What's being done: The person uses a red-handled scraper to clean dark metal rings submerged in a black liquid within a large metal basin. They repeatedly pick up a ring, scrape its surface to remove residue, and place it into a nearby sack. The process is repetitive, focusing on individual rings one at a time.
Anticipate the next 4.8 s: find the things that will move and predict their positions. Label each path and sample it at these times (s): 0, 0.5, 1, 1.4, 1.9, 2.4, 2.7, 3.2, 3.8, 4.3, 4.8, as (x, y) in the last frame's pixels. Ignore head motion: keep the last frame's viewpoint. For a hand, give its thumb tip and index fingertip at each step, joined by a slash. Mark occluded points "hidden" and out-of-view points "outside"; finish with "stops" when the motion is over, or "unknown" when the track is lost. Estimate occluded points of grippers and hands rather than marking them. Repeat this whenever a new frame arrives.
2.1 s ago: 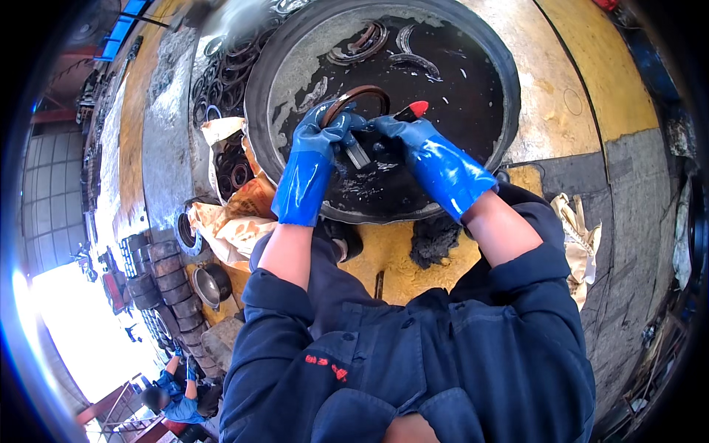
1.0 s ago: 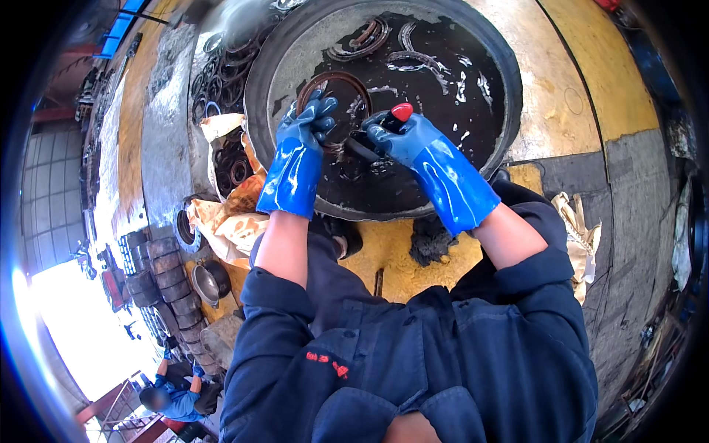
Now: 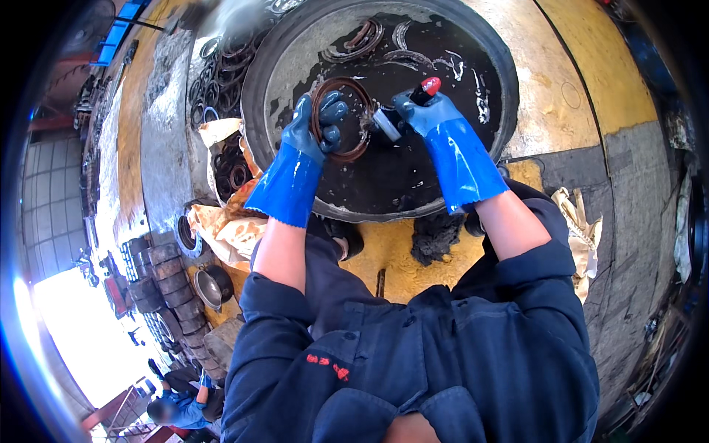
red-tipped black brush: (403, 109) (417, 112) (443, 86) (441, 71) (437, 78) (430, 90) (427, 93) (437, 90) (410, 111) (401, 148) (385, 170)
dark brown metal ring: (342, 120) (348, 92) (351, 100) (342, 96) (189, 231) (225, 251) (225, 256) (235, 252) hidden hidden hidden
left hand: (299, 97)/(329, 96) (345, 104)/(354, 99) (369, 138)/(369, 135) (363, 130)/(367, 122) (192, 225)/(191, 217) (206, 252)/(213, 240) (206, 258)/(212, 247) (217, 250)/(226, 243) (199, 236)/(202, 234) (309, 109)/(297, 102) (324, 90)/(313, 86)
right hand: (393, 102)/(398, 103) (407, 100)/(410, 102) (434, 76)/(437, 75) (431, 60)/(436, 58) (445, 92)/(447, 88) (437, 95)/(440, 92) (439, 97)/(442, 95) (444, 98)/(446, 96) (399, 103)/(402, 104) (399, 156)/(400, 146) (397, 170)/(393, 164)

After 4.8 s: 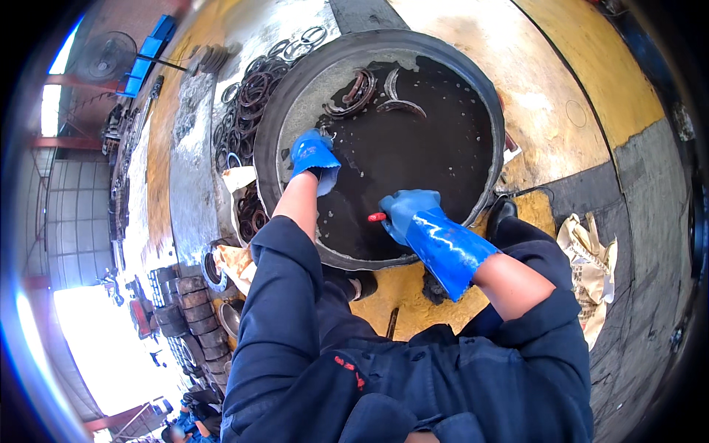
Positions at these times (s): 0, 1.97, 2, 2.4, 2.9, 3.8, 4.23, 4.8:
red-tipped black brush: (382, 218) (377, 160) (380, 155) (424, 154) (374, 181) (413, 185) (422, 136) (396, 182)
dark brown metal ring: (322, 137) (358, 194) (355, 196) (374, 185) (361, 195) (351, 180) (356, 182) (332, 170)
left hand: (329, 141)/(321, 138) (355, 199)/(353, 187) (356, 198)/(355, 186) (360, 191)/(366, 186) (345, 167)/(360, 172) (323, 188)/(335, 175) (316, 184)/(326, 172) (312, 174)/(323, 168)
right hand: (393, 218)/(390, 212) (361, 158)/(363, 155) (364, 155)/(365, 153) (411, 150)/(425, 151) (359, 186)/(354, 172) (410, 185)/(409, 177) (428, 140)/(430, 144) (389, 175)/(390, 174)

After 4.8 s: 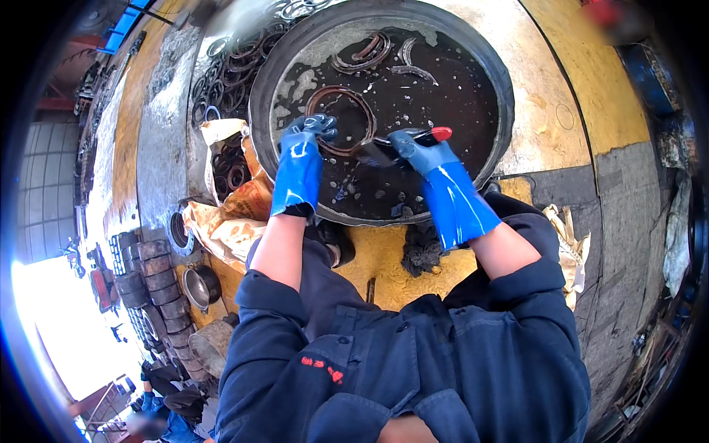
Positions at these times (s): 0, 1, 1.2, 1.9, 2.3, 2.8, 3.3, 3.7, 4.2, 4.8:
red-tipped black brush: (401, 144) (399, 104) (408, 115) (384, 136) (386, 145) (391, 136) (402, 137) (395, 141) (405, 105) (400, 134)
dark brown metal ring: (340, 121) (349, 137) (351, 133) (364, 134) (362, 128) (364, 129) (343, 107) (365, 129) (344, 148) (344, 131)
left hand: (316, 123)/(327, 120) (335, 118)/(338, 125) (333, 114)/(339, 121) (346, 120)/(347, 122) (344, 117)/(346, 119) (349, 121)/(349, 118) (313, 107)/(325, 106) (360, 131)/(352, 98) (350, 130)/(353, 126) (331, 116)/(335, 110)
right hand: (396, 136)/(394, 136) (392, 97)/(391, 95) (399, 105)/(401, 109) (381, 130)/(384, 121) (382, 134)/(379, 143) (381, 134)/(383, 140) (391, 125)/(393, 132) (398, 144)/(395, 131) (396, 103)/(393, 96) (391, 131)/(392, 137)

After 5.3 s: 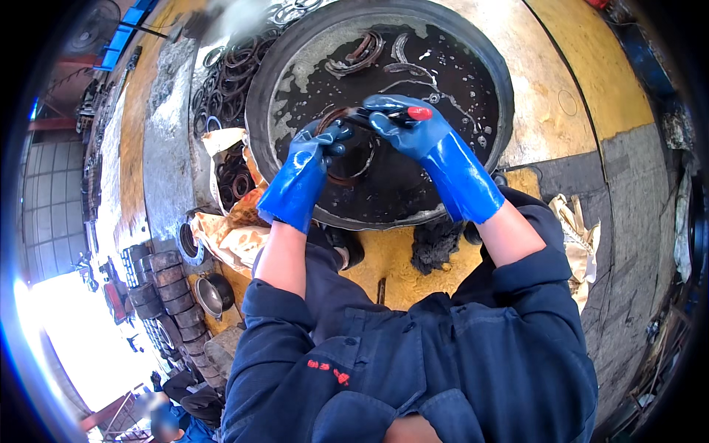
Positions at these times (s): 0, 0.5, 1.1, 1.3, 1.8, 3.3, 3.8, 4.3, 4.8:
red-tipped black brush: (385, 115) (394, 137) (382, 128) (389, 143) (390, 129) (401, 127) (406, 132) (389, 150) (378, 120)
dark brown metal ring: (347, 145) (345, 132) (355, 134) (358, 132) (356, 131) (346, 126) (348, 113) (373, 148) (345, 146)
left hand: (336, 130)/(335, 121) (335, 124)/(337, 113) (351, 128)/(352, 119) (354, 127)/(356, 117) (354, 127)/(356, 119) (330, 116)/(333, 106) (312, 112)/(321, 97) (370, 155)/(379, 129) (336, 126)/(339, 122)
right hand: (372, 120)/(369, 107) (382, 140)/(386, 142) (382, 130)/(384, 120) (374, 140)/(379, 140) (384, 130)/(381, 119) (391, 126)/(391, 123) (389, 122)/(392, 130) (402, 139)/(399, 136) (370, 126)/(362, 111)

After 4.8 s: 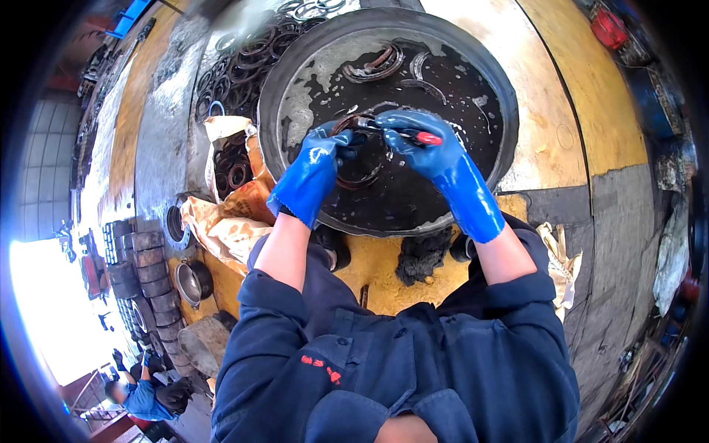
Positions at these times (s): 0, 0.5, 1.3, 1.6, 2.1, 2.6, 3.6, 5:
red-tipped black brush: (397, 132) (403, 150) (393, 150) (385, 150) (398, 146) (392, 153) (391, 160) (409, 126)
dark brown metal ring: (357, 151) (354, 132) (369, 135) (369, 138) (351, 135) (357, 140) (350, 128) (387, 167)
left hand: (351, 130)/(354, 127) (346, 120)/(349, 112) (362, 130)/(364, 120) (364, 135)/(368, 123) (341, 119)/(344, 110) (348, 126)/(351, 119) (341, 123)/(342, 111) (379, 155)/(385, 144)
right hand: (388, 137)/(383, 121) (400, 140)/(400, 143) (387, 142)/(381, 144) (380, 157)/(382, 153) (393, 141)/(392, 140) (395, 146)/(385, 131) (393, 151)/(391, 152) (400, 124)/(399, 118)

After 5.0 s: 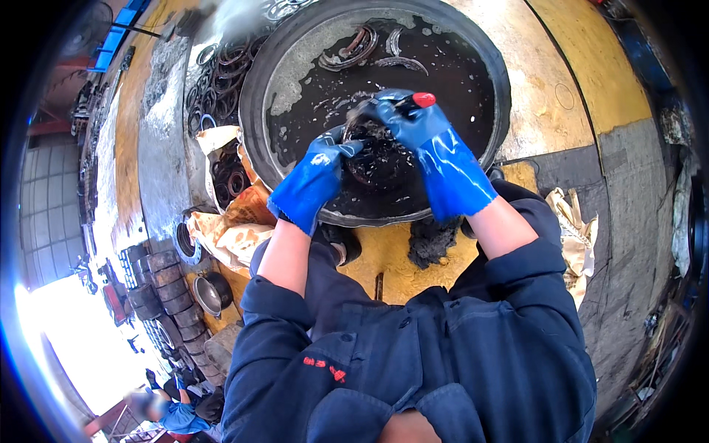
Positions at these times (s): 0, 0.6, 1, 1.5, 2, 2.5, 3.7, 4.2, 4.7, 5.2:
red-tipped black brush: (390, 106) (409, 109) (376, 109) (392, 105) (389, 161) (370, 135) (407, 129) (376, 130) (387, 120) (402, 122)
dark brown metal ring: (374, 153) (367, 142) (361, 146) (368, 150) (352, 155) (345, 131) (337, 125) (343, 127) (344, 128) (326, 111)
left hand: (364, 142)/(369, 129) (353, 139)/(356, 126) (352, 139)/(357, 124) (348, 137)/(357, 132) (347, 134)/(356, 138) (322, 146)/(338, 127) (332, 123)/(341, 122) (332, 122)/(338, 123) (334, 123)/(341, 124) (316, 113)/(330, 115)
right hand: (380, 106)/(379, 99) (401, 102)/(401, 104) (361, 112)/(362, 100) (385, 93)/(383, 99) (377, 165)/(378, 164) (361, 139)/(355, 132) (402, 116)/(401, 122) (377, 137)/(367, 120) (382, 128)/(379, 118) (385, 120)/(391, 124)

